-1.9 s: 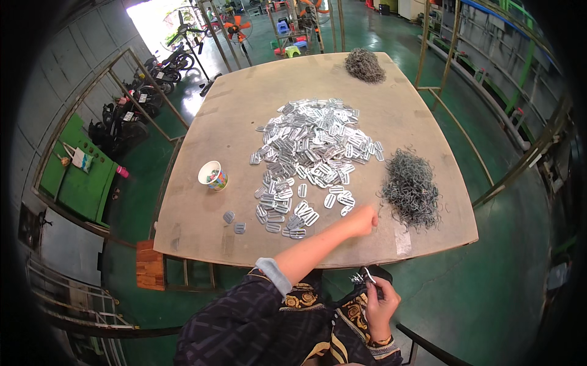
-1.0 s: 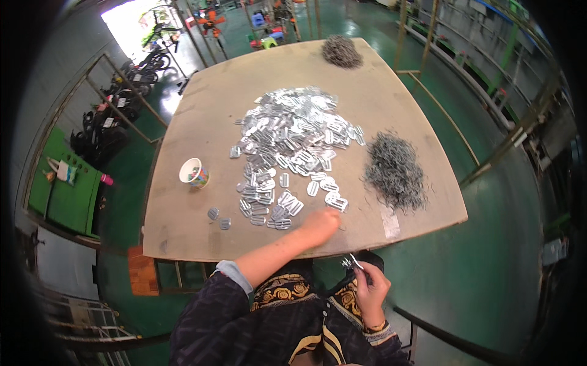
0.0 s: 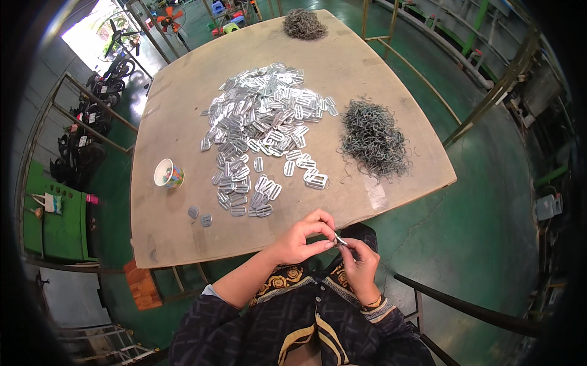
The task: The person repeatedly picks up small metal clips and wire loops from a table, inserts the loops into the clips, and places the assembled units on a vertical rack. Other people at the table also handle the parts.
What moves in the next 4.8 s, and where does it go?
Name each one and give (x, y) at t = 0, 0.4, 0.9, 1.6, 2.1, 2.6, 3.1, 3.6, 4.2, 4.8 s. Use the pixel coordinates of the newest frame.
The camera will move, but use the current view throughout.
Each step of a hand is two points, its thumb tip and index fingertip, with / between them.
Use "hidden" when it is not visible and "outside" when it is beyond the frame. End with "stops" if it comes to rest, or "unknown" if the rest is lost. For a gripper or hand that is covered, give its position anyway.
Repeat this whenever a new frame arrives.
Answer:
chain of metal clips and wire loops: (338, 241) (340, 240) (334, 249) (331, 252) (333, 245) (331, 249) (336, 244) (337, 243) (336, 242) (341, 241)
slotted silver metal clip: (316, 180) (316, 180) (316, 180) (328, 205) (339, 229) (337, 232) (338, 238) (339, 240) hidden hidden
left hand: (330, 247)/(331, 243) (332, 241)/(332, 237) (328, 251)/(327, 247) (325, 252)/(326, 249) (326, 249)/(327, 243) (330, 252)/(329, 246) (330, 254)/(331, 247) (295, 153)/(293, 140) (253, 156)/(250, 150) (317, 123)/(314, 104)
right hand: (343, 245)/(343, 240) (341, 246)/(342, 241) (340, 223)/(341, 217) (331, 209)/(334, 201) (344, 235)/(343, 222) (344, 238)/(344, 223) (343, 245)/(343, 229) (346, 249)/(347, 236) stops

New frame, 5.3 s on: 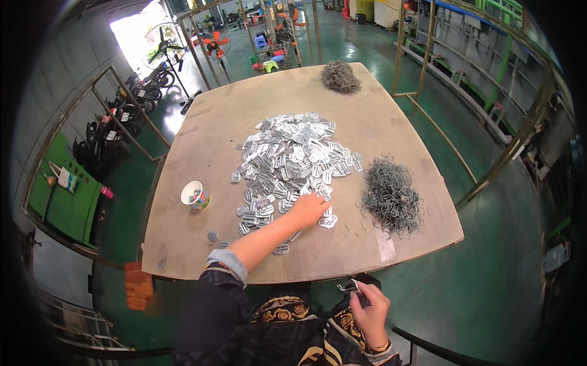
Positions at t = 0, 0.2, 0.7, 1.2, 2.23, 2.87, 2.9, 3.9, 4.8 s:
chain of metal clips and wire loops: (349, 286) (348, 290) (348, 290) (349, 291) (339, 292) (330, 302) (330, 302) (339, 287) (345, 288)
slotted silver metal clip: hidden hidden hidden hidden (314, 232) (314, 232) (312, 230) (343, 282) (349, 289)
left hand: (317, 211)/(324, 205) (305, 230)/(311, 225) (301, 222)/(303, 219) (342, 233)/(344, 230) (334, 294)/(334, 289) (322, 307)/(324, 301) (323, 307)/(324, 301) (335, 296)/(332, 291) (366, 232)/(365, 233)
right hand: (354, 294)/(356, 283) (353, 296)/(354, 285) (352, 297)/(353, 286) (352, 296)/(353, 286) (337, 298)/(345, 277) (302, 245)/(307, 231) (302, 244)/(307, 231) (343, 287)/(343, 276) (349, 294)/(351, 287)

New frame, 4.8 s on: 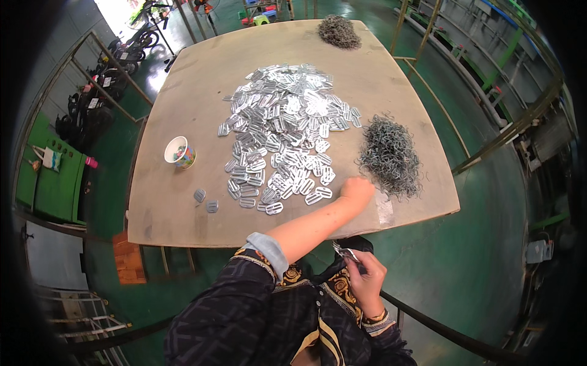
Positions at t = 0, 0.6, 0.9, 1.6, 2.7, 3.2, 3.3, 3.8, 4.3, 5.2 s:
chain of metal clips and wire loops: (344, 253) (330, 252) (333, 251) (329, 256) (319, 268) (319, 268) (320, 269) (324, 265) (342, 255) (344, 252)
slotted silver metal clip: hidden hidden hidden hidden hidden (336, 124) (338, 126) (333, 152) (352, 242) (354, 241)
left hand: (362, 192)/(361, 193) (337, 223)/(337, 218) (323, 253)/(321, 248) (332, 260)/(331, 255) (324, 270)/(325, 266) (326, 273)/(326, 268) (328, 272)/(327, 268) (328, 268)/(327, 263) (336, 260)/(335, 256) (339, 258)/(341, 253)
right hand: (348, 258)/(351, 252) (336, 255)/(340, 251) (331, 254)/(335, 250) (336, 259)/(339, 252) (333, 143)/(340, 127) (324, 144)/(331, 128) (323, 146)/(329, 128) (333, 163)/(337, 154) (350, 253)/(352, 251) (349, 252)/(351, 250)

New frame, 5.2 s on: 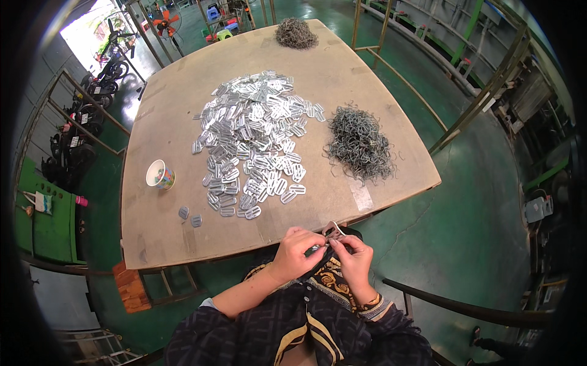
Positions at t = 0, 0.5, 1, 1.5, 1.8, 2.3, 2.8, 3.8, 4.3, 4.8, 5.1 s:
chain of metal clips and wire loops: (326, 242) (333, 238) (333, 238) (345, 232) (339, 232) (322, 244) (306, 252) (315, 262) (319, 259) (321, 246) (320, 246)
slotted silver metal clip: hidden hidden hidden hidden hidden hidden hidden (324, 161) (334, 203) (332, 231) (330, 233)
left hand: (322, 249)/(321, 244) (321, 246)/(324, 239) (330, 177)/(329, 174) (331, 185)/(329, 181) (328, 236)/(326, 231) (314, 246)/(314, 241) (301, 256)/(303, 250) (311, 266)/(313, 261) (314, 261)/(316, 256) (320, 251)/(319, 245) (318, 252)/(317, 246)
right hand: (331, 242)/(333, 239) (334, 242)/(335, 237) (343, 242)/(344, 238) (352, 239)/(355, 236) (343, 238)/(347, 234) (328, 239)/(329, 233) (282, 163)/(283, 151) (324, 163)/(326, 163) (330, 192)/(331, 195) (327, 233)/(328, 220) (327, 240)/(327, 217)

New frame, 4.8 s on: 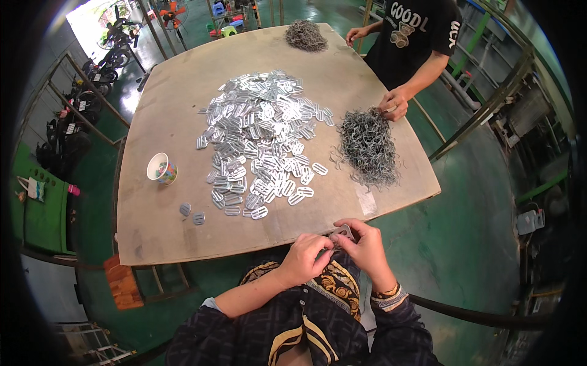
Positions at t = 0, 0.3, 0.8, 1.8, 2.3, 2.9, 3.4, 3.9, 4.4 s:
chain of metal clips and wire loops: (330, 249) (328, 249) (331, 249) (348, 243) (361, 229) (390, 239) (421, 258) (478, 300) (492, 362)
slotted silver metal clip: (342, 234) (340, 237) (339, 244) (356, 240) (373, 220) (414, 224) (462, 242) (520, 284) hidden
left hand: (329, 253)/(329, 247) (326, 254)/(326, 248) (327, 257)/(329, 251) (332, 164)/(329, 163) (337, 165)/(335, 166) (412, 228)/(406, 219) (469, 241)/(466, 231) (513, 273)/(519, 254) (421, 254)/(422, 247)
right hand: (337, 236)/(338, 224) (337, 243)/(337, 220) (336, 250)/(337, 242) (354, 247)/(357, 240) (371, 228)/(375, 222) (406, 229)/(411, 222) (452, 239)/(457, 234) (523, 287)/(520, 282) unknown

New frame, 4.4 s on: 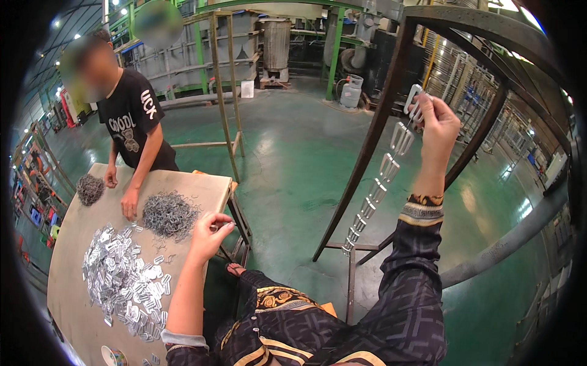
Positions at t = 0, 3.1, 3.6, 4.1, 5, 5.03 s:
left hand: (232, 226)/(229, 222) (178, 268)/(172, 263) (122, 227)/(101, 215) (141, 252)/(136, 248) (139, 216)/(132, 201) (140, 212)/(135, 195)

